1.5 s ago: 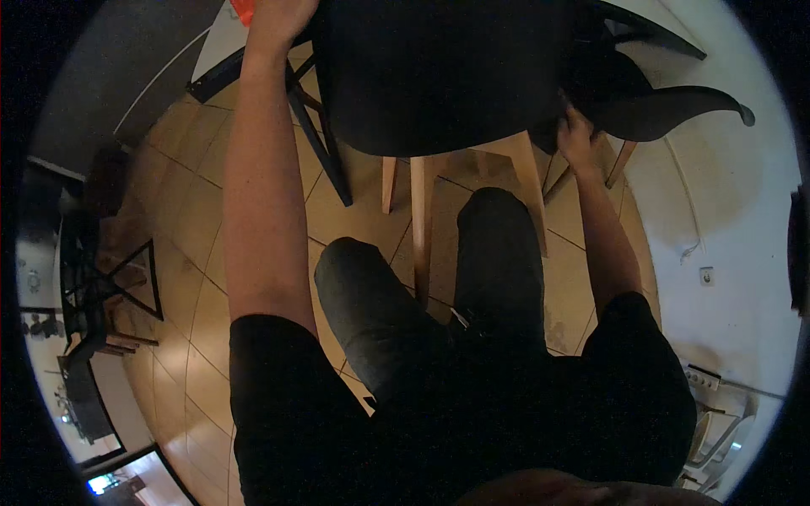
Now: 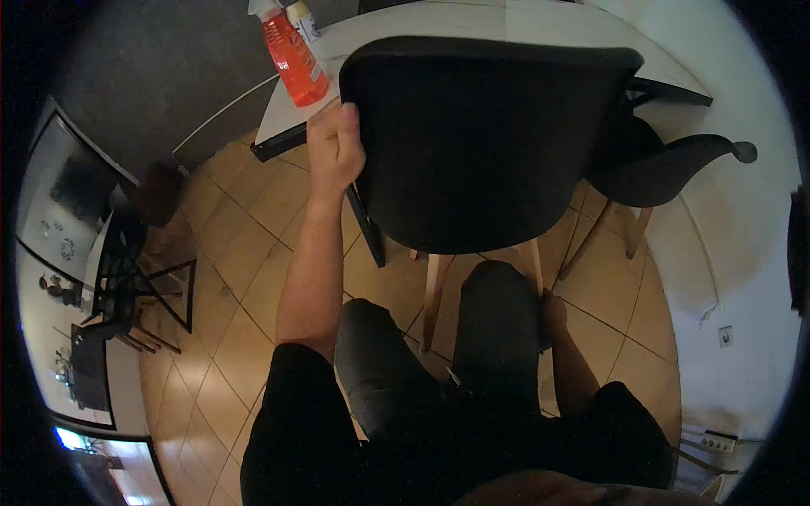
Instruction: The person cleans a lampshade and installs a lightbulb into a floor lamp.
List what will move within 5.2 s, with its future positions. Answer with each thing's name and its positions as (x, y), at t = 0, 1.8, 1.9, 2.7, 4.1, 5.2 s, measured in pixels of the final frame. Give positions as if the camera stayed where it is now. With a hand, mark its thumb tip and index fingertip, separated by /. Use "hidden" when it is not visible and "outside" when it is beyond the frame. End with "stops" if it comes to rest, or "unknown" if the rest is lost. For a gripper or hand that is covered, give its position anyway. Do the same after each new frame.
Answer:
black chair with wooden legs: (471, 164) (471, 190) (472, 191) (476, 202) (434, 210) (464, 215)
grey and yellow cleaning cloth: (544, 331) (586, 152) (589, 152) (612, 159) (309, 143) (565, 104)
left hand: (350, 102)/(347, 129) (384, 190)/(386, 185) (386, 192)/(388, 186) (420, 234)/(409, 220) (467, 271)/(425, 251) (410, 258)/(396, 235)
right hand: (541, 298)/(541, 294) (616, 158)/(624, 162) (621, 160)/(628, 163) (648, 163)/(652, 167) (322, 131)/(286, 139) (575, 94)/(560, 83)

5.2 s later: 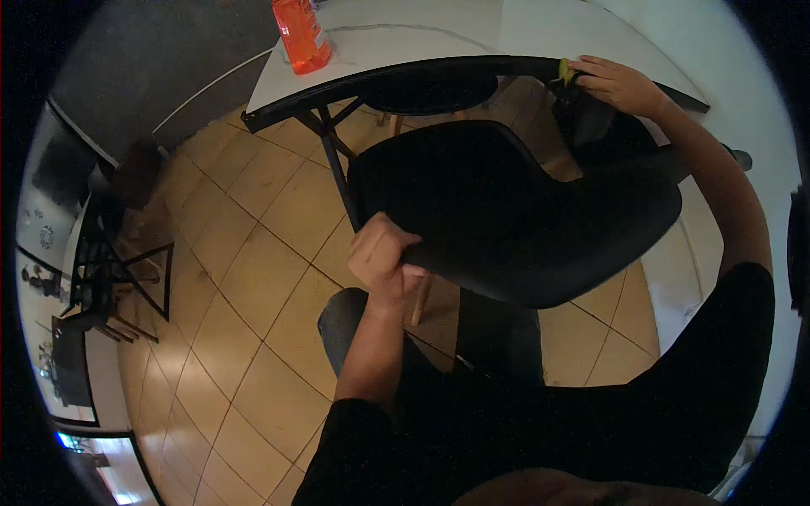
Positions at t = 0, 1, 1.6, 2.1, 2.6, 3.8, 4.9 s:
black chair with wooden legs: (494, 221) (472, 191) (461, 196) (463, 161) (499, 144) stops
grey and yellow cleaning cloth: (580, 101) (613, 109) (624, 127) (602, 116) hidden outside hidden
spray bottle of red cleaner: (301, 32) (301, 32) (301, 32) (301, 32) (301, 32) (330, 29) hidden
left hand: (432, 270)/(409, 240) (392, 205)/(392, 197) (402, 239)/(392, 223) (357, 236)/(341, 208) (224, 468)/(227, 464) (361, 21)/(336, 24) unknown
right hand: (590, 91)/(575, 79) (631, 100)/(624, 88) (638, 106)/(633, 87) (611, 114)/(609, 109) (635, 404)/(633, 384) outside unknown

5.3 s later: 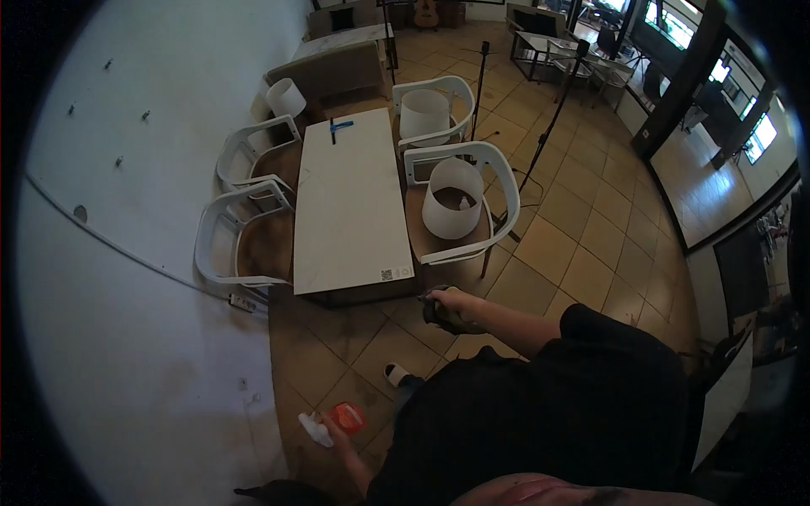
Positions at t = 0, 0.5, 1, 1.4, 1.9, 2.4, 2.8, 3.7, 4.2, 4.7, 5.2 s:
grey and yellow cleaning cloth: (445, 314) (454, 275) (477, 247) (451, 220) (489, 185) (448, 196) (437, 197) (527, 199) (515, 202) (466, 166) (497, 166)
spray bottle of red cleaner: (337, 421) (336, 305) (366, 257) (391, 239) (404, 198) (387, 198) (381, 202) (404, 194) (413, 227) (430, 289) (430, 241)
left hand: (323, 416)/(321, 416) (347, 292)/(340, 284) (375, 246)/(371, 241) (397, 226)/(394, 224) (424, 183)/(420, 185) (410, 182)/(402, 188) (400, 186)/(398, 190) (424, 185)/(420, 185) (413, 221)/(407, 221) (422, 277)/(414, 281) (442, 238)/(431, 237)
right hand: (427, 293)/(426, 305) (460, 255)/(448, 258) (475, 250)/(475, 242) (476, 224)/(481, 218) (515, 160)/(482, 151) (451, 176)/(434, 180) (438, 180)/(424, 185) (539, 183)/(532, 184) (515, 201)/(514, 195) (473, 161)/(464, 159) (501, 169)/(497, 158)

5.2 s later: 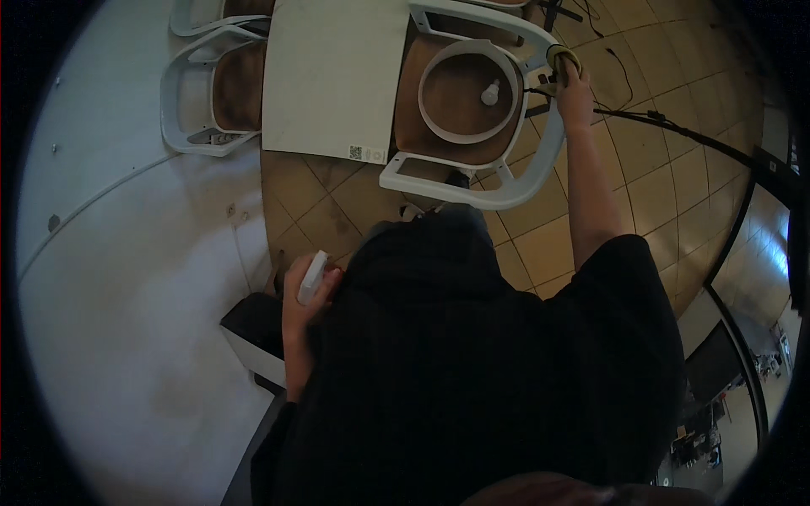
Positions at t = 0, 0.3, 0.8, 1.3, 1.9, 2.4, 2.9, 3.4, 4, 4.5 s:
grey and yellow cleaning cloth: (562, 63) (530, 175) (563, 138) (467, 177) (358, 153) (372, 140) (375, 139) (375, 139) (372, 136) (359, 132)
spray bottle of red cleaner: (316, 278) (348, 254) (328, 255) (245, 222) (253, 190) (295, 154) (328, 123) (336, 119) (341, 113) (341, 113)
left hand: (334, 274)/(327, 260) (349, 256)/(343, 238) (330, 234)/(330, 215) (271, 211)/(271, 197) (290, 181)/(289, 171) (320, 144)/(318, 141) (350, 127)/(348, 116) (349, 130)/(326, 111) (377, 140)/(367, 138) (350, 127)/(346, 122)
right hand: (560, 82)/(564, 61) (522, 191)/(538, 173) (548, 159)/(571, 153) (439, 182)/(467, 181) (363, 166)/(366, 156) (367, 176)/(384, 157) (394, 217)/(400, 204) (415, 210)/(417, 204) (464, 200)/(458, 198) (498, 125)/(497, 120)

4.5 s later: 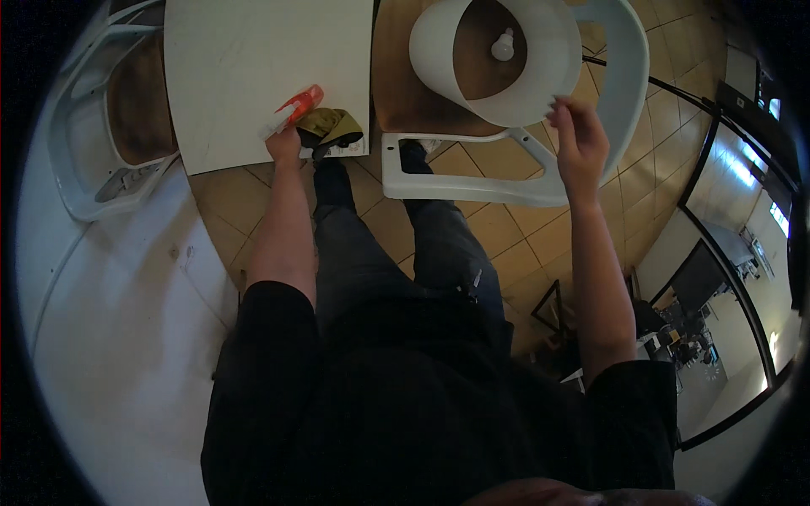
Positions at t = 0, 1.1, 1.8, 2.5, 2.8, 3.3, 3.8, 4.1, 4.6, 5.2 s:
white lampshade: (494, 57) (495, 37) (474, 43) (556, 112) (683, 250) (688, 232) (718, 173) (728, 192) (741, 206) (734, 169)
white light bulb: (502, 46) (544, 62) (538, 328) (569, 356) (616, 345) (685, 309) (736, 277) (762, 229) hidden hidden
left hand: (290, 117)/(282, 112) (478, 153)/(487, 138) (459, 101)/(481, 85) (571, 448)/(660, 431) unknown
right hand: (560, 108)/(554, 99) (530, 70)/(534, 52) (539, 332)/(548, 320) (564, 366)/(576, 351) (611, 352)/(622, 340) (687, 318)/(690, 304) (739, 286)/(742, 269) (766, 240)/(768, 224) unknown

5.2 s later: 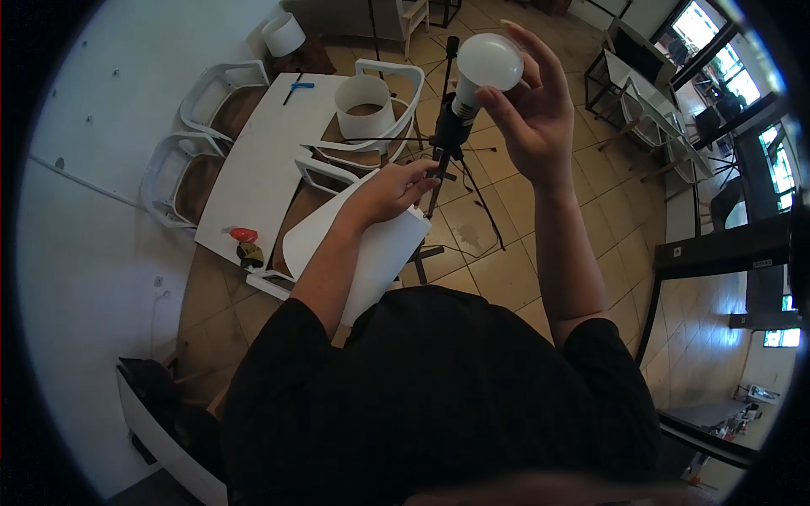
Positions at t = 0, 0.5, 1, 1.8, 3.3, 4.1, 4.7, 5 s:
white light bulb: (486, 70) (475, 77) (470, 74) (473, 68) (471, 71) (472, 76) stops
right hand: (480, 95)/(512, 27) (481, 102)/(492, 42) (485, 86)/(490, 49) (484, 88)/(507, 32) (497, 87)/(513, 33) (512, 81)/(477, 40) (516, 89)/(478, 45) (514, 87)/(456, 58)

